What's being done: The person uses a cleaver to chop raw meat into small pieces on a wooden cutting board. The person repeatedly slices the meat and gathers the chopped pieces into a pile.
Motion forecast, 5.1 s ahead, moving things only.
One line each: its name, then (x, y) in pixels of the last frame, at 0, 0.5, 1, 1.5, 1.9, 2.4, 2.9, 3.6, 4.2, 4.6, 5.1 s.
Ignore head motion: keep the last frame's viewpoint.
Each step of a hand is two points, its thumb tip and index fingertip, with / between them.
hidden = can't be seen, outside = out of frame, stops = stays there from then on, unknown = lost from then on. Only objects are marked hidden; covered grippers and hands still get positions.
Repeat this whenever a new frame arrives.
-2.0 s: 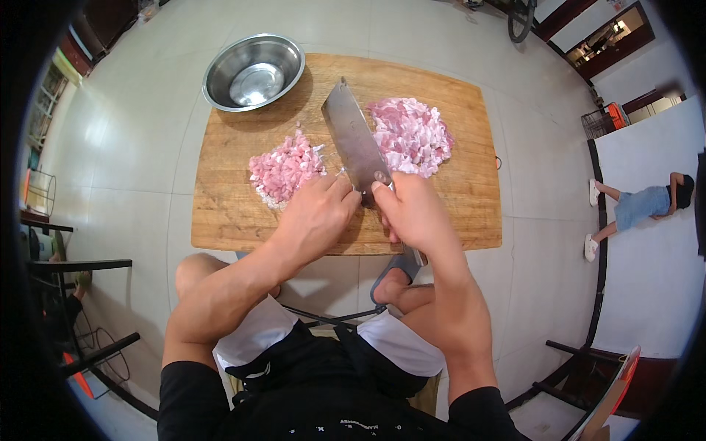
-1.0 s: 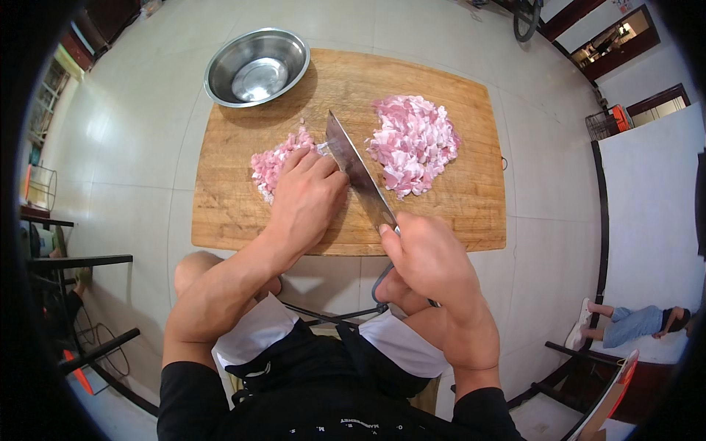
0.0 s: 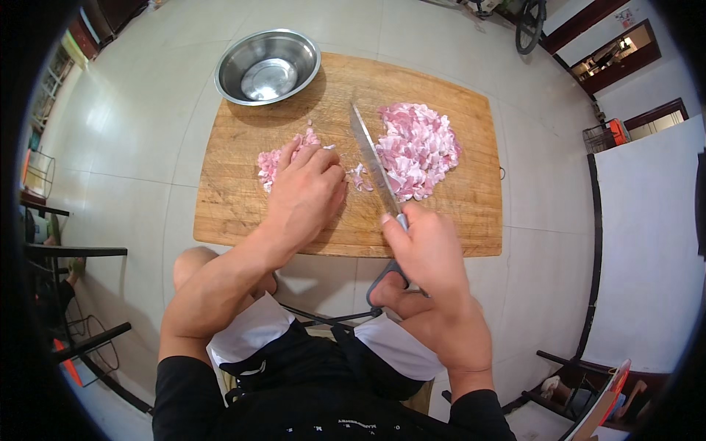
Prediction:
steel cleaver: (378, 169) (317, 153) (417, 145) (434, 143) (413, 152) (406, 160) (395, 172) (387, 186) (382, 143) (386, 170) (376, 168)
handful of raw meat strips: hidden hidden hidden (397, 163) (371, 184) (371, 194) (368, 197) (370, 189) (375, 192) (369, 191) (366, 195)
left hand: (339, 182)/(340, 176) (306, 145)/(292, 150) (360, 169)/(351, 157) (395, 188)/(397, 176) (359, 210)/(370, 198) (375, 202)/(386, 176) (362, 215)/(369, 199) (356, 202)/(364, 190) (368, 210)/(370, 199) (363, 204)/(365, 193) (362, 202)/(359, 196)
right hand: (386, 216)/(398, 229) (323, 210)/(333, 211) (433, 191)/(428, 205) (449, 187)/(445, 203) (431, 204)/(426, 209) (422, 208)/(420, 216) (415, 223)/(419, 229) (409, 234)/(422, 256) (392, 188)/(396, 208) (403, 216)/(415, 240) (388, 216)/(399, 239)

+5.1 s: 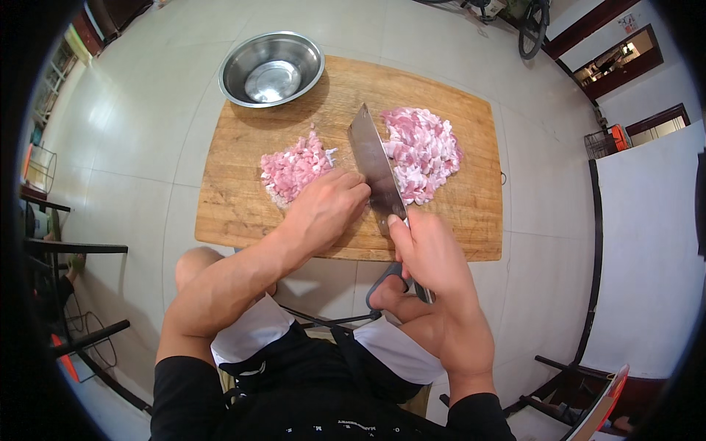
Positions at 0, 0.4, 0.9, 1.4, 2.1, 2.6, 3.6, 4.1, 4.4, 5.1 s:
steel cleaver: (378, 172) (379, 146) (381, 180) (374, 165) (384, 177) (373, 173) (382, 189) (371, 173) (378, 148) (382, 186)
right hand: (389, 220)/(400, 243) (388, 189)/(392, 213) (397, 229)/(413, 251) (385, 210)/(394, 229) (399, 224)/(411, 247) (387, 217)/(397, 235) (399, 231)/(412, 253) (383, 217)/(393, 236) (392, 178)/(393, 204) (399, 229)/(411, 246)

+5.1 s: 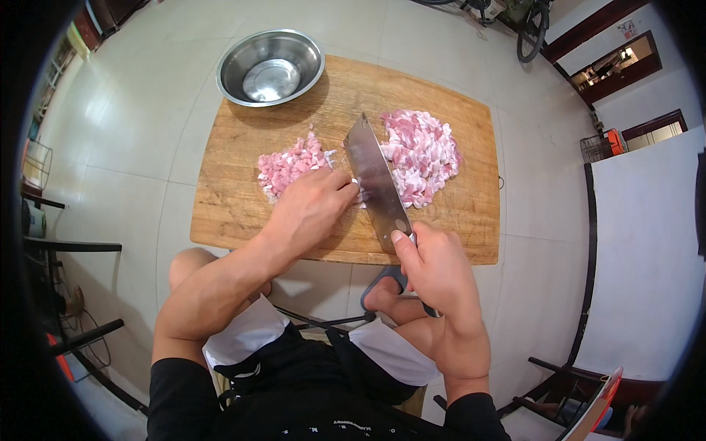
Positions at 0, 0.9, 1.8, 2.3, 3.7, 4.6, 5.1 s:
steel cleaver: (378, 190) (368, 149) (370, 149) (384, 153) (380, 162) (364, 162) (382, 141)
left hand: (345, 206)/(350, 192) (351, 200)/(353, 188) (356, 204)/(356, 196) (351, 220)/(352, 203) (354, 200)/(347, 192) (352, 207)/(351, 200) (348, 214)/(353, 197)
right hand: (395, 233)/(407, 250) (382, 187)/(390, 207) (381, 188)/(389, 209) (398, 194)/(402, 220) (391, 205)/(403, 229) (378, 208)/(388, 227) (391, 172)/(393, 200)

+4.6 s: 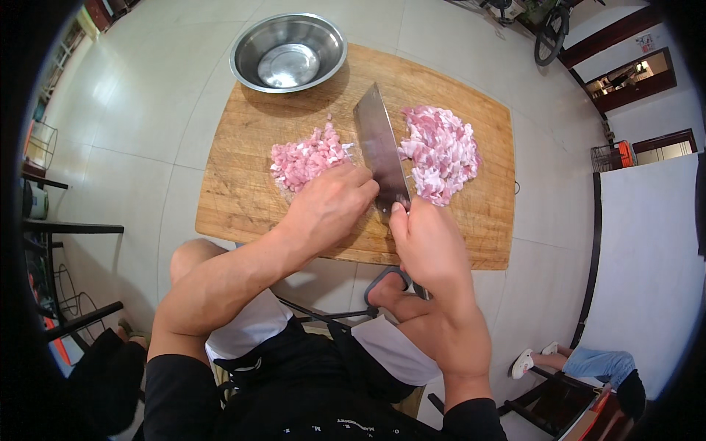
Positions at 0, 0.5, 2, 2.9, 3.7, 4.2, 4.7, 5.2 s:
steel cleaver: (383, 158) (403, 136) (376, 157) (408, 175) (394, 188) (381, 141) (386, 161) (383, 148)
left hand: (366, 203)/(366, 195) (362, 210)/(368, 193) (358, 212)/(360, 202) (369, 173)/(373, 143) (361, 179)/(358, 174) (371, 200)/(369, 193) (360, 169)/(356, 159) (362, 182)/(359, 175)
right hand: (394, 207)/(402, 226) (411, 170)/(410, 199) (390, 200)/(396, 221) (421, 223)/(429, 244) (412, 234)/(422, 254) (398, 183)/(405, 205) (406, 203)/(412, 227) (397, 189)/(401, 208)

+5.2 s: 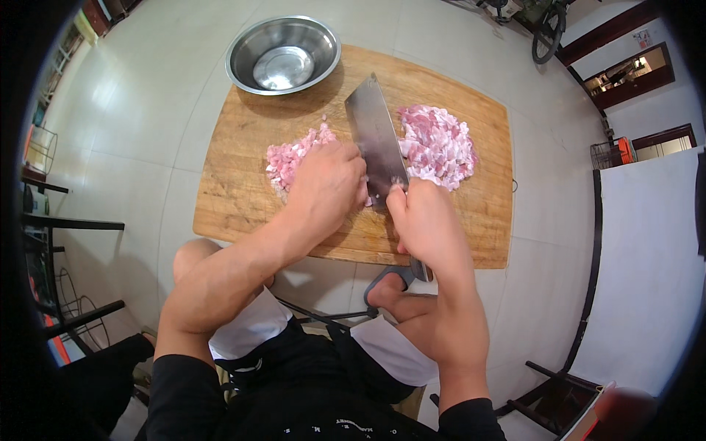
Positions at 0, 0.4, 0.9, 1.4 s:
steel cleaver: (378, 149) (393, 141) (384, 185) (372, 149)
left hand: (358, 182)/(355, 176) (356, 191)/(358, 176) (359, 191)/(354, 186) (359, 203)/(358, 197)
right hand: (393, 189)/(398, 208) (405, 181)/(405, 206) (401, 231)/(408, 254) (386, 188)/(394, 206)

